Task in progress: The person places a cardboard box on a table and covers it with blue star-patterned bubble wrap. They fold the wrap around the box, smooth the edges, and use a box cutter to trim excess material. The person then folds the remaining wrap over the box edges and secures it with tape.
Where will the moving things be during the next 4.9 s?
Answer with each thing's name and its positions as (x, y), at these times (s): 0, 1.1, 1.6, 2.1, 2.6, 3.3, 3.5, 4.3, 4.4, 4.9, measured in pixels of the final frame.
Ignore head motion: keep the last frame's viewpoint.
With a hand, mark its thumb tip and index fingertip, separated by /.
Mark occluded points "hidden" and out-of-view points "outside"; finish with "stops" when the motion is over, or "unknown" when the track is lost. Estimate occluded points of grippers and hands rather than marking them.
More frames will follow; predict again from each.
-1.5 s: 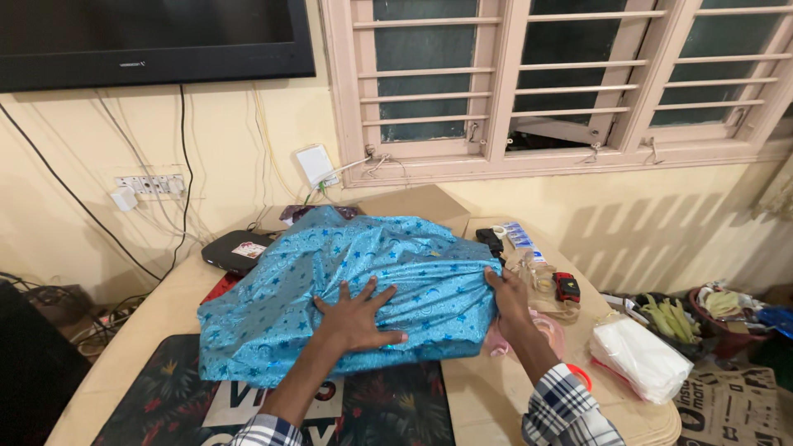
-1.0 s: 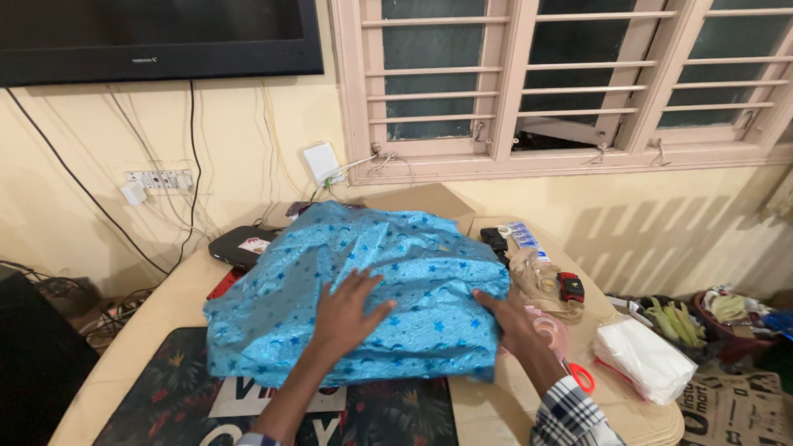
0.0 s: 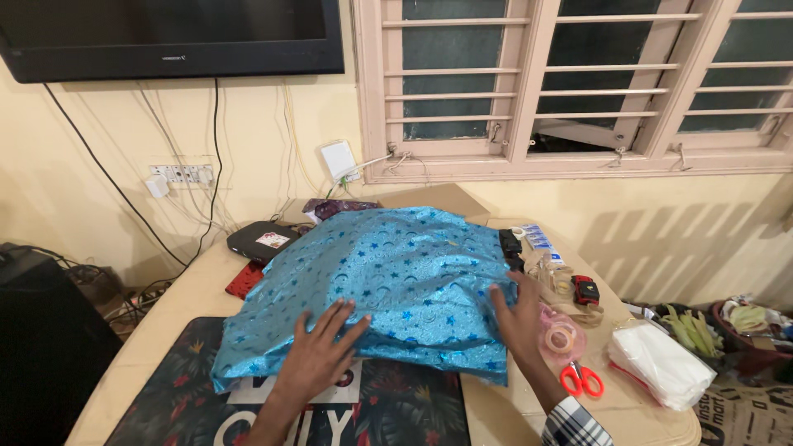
blue star-patterned foil wrap: (372, 295) (343, 273) (352, 272) (405, 241) (430, 203) (413, 224) (378, 238) (295, 292) (295, 292) (269, 308)
brown cardboard box: hidden (388, 324) (398, 329) (408, 308) (435, 261) (477, 269) (446, 269) (391, 282) (382, 289) (392, 278)
left hand: (356, 358)/(367, 316) (313, 306)/(313, 280) (333, 306)/(323, 282) (331, 286)/(341, 249) (367, 297)/(371, 290) (403, 324)/(407, 316) (417, 326)/(435, 327) (351, 313)/(353, 291) (330, 289)/(325, 269) (295, 334)/(284, 313)
right hand: (490, 288)/(505, 274) (467, 300)/(452, 309) (463, 296)/(443, 303) (504, 272)/(480, 268) (532, 256)/(498, 250) (523, 255)/(512, 253) (502, 268)/(480, 260) (454, 289)/(448, 282) (449, 290)/(443, 284) (463, 285)/(445, 278)

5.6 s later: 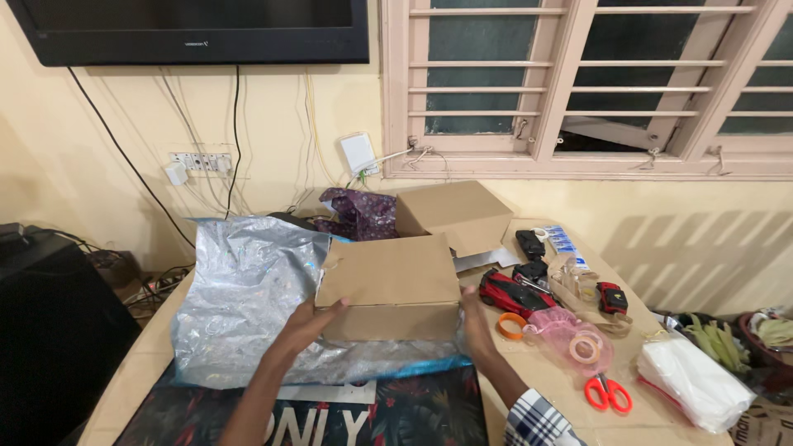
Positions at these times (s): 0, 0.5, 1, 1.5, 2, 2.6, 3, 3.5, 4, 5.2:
blue star-patterned foil wrap: (273, 304) (272, 301) (278, 279) (347, 368) (368, 362) (370, 362) (365, 366) (381, 374) (382, 371) (391, 367)
brown cardboard box: (389, 287) (393, 287) (369, 278) (380, 304) (369, 288) (391, 291) (390, 294) (393, 302) (397, 299) (385, 293)
left hand: (341, 302)/(333, 298) (335, 298)/(330, 286) (292, 305)/(290, 284) (304, 302)/(307, 281) (290, 302)/(289, 280) (320, 297)/(319, 274) (318, 298)/(315, 272) (324, 303)/(330, 281) (325, 300)/(331, 283) (399, 325)/(394, 294)
right hand: (471, 289)/(453, 286) (462, 309)/(465, 312) (492, 281)/(488, 273) (510, 282)/(492, 300) (501, 292)/(491, 273) (495, 300)/(494, 284) (481, 286)/(487, 266) (507, 283)/(522, 263) (508, 306)/(515, 283) (522, 300)/(520, 289)

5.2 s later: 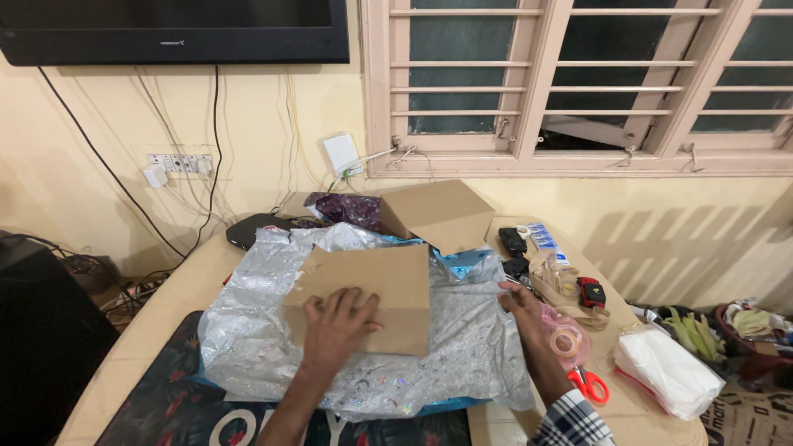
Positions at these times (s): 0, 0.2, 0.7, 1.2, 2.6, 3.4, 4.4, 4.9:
blue star-patterned foil wrap: (372, 369) (371, 367) (370, 362) (429, 352) (419, 353) (430, 302) (384, 320) (373, 319)
brown cardboard box: (364, 295) (361, 295) (361, 291) (359, 294) (356, 286) (356, 268) stops
left hand: (379, 327)/(373, 296) (375, 327)/(369, 297) (356, 344)/(359, 308) (393, 357)/(408, 324) (381, 342)/(402, 313) (338, 338)/(342, 329) (348, 316)/(355, 310) (334, 319)/(328, 311)
right hand: (500, 297)/(499, 287) (499, 295)/(497, 284) (509, 298)/(508, 287) (503, 317)/(494, 313) (496, 337)/(492, 333) (510, 309)/(506, 308) (404, 337)/(409, 310) (432, 303)/(433, 304)

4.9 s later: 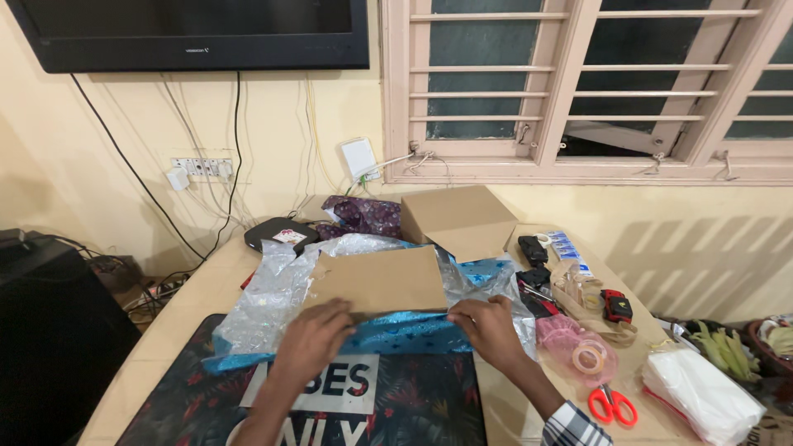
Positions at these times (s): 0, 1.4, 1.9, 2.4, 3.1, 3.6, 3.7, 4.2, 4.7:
left hand: (351, 331)/(345, 323) (313, 322)/(311, 322) (311, 312)/(309, 311) (309, 310)/(306, 296) (377, 330)/(382, 316) (382, 322)/(377, 312) (379, 322)/(376, 312) (374, 326)/(374, 313) (373, 346)/(364, 316)
right hand: (452, 318)/(453, 318) (459, 291)/(458, 294) (457, 292)/(459, 291) (455, 296)/(457, 296) (454, 297)/(462, 295) (464, 289)/(465, 284) (453, 300)/(452, 295) (403, 337)/(388, 314) (391, 326)/(388, 308)

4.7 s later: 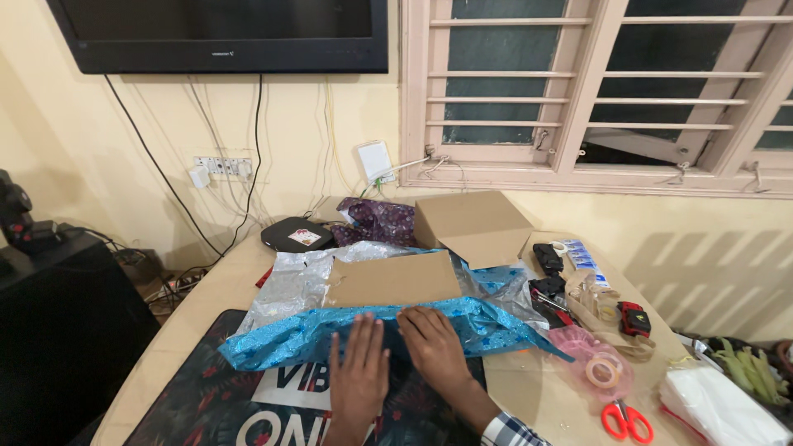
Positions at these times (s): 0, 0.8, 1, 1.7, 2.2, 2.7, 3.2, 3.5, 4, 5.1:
blue star-patterned foil wrap: (390, 330) (376, 338) (372, 338) (372, 340) (370, 338) (367, 341) (408, 334) (405, 332) (421, 332) (353, 334)
left hand: (383, 352)/(375, 321) (249, 354)/(252, 356) (243, 348)/(234, 343) (243, 354)/(253, 351) (214, 338)/(225, 338) (325, 330)/(322, 316) (393, 338)/(395, 318) (385, 334)/(393, 315) (417, 321)/(399, 307) (414, 325)/(419, 310)
right hand: (402, 333)/(399, 315) (415, 329)/(400, 314) (417, 330)/(400, 315) (395, 328)/(394, 313) (396, 328)/(394, 313) (405, 329)/(396, 311) (479, 317)/(488, 297) (489, 303)/(496, 303) (484, 308)/(486, 313) (474, 306)/(475, 317)

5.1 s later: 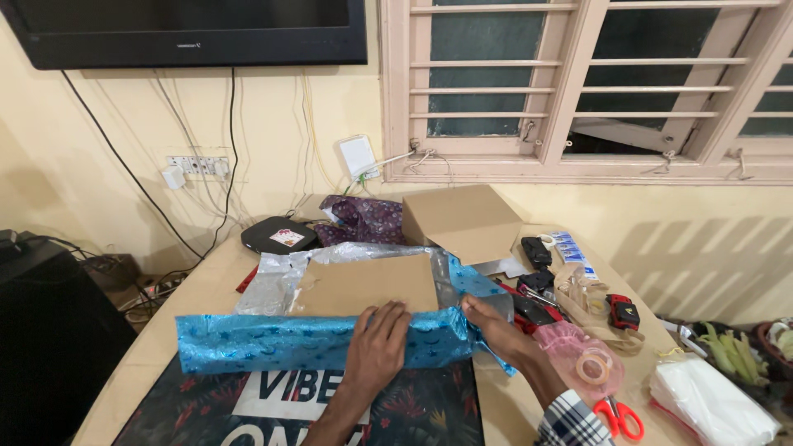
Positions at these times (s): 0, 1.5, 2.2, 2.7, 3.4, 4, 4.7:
blue star-patterned foil wrap: (337, 341) (345, 345) (346, 344) (369, 340) (369, 338) (387, 339) (398, 338)
left hand: (401, 330)/(407, 314) (420, 327)/(410, 314) (394, 337)/(399, 316) (341, 332)/(341, 315) (337, 325)/(338, 311) (379, 338)/(378, 321) (381, 328)/(379, 322)
right hand: (465, 306)/(466, 318) (553, 322)/(561, 327) (427, 345)/(442, 282) (427, 335)/(439, 315) (447, 302)/(450, 301) (446, 305)/(450, 301) (542, 359)/(541, 352)

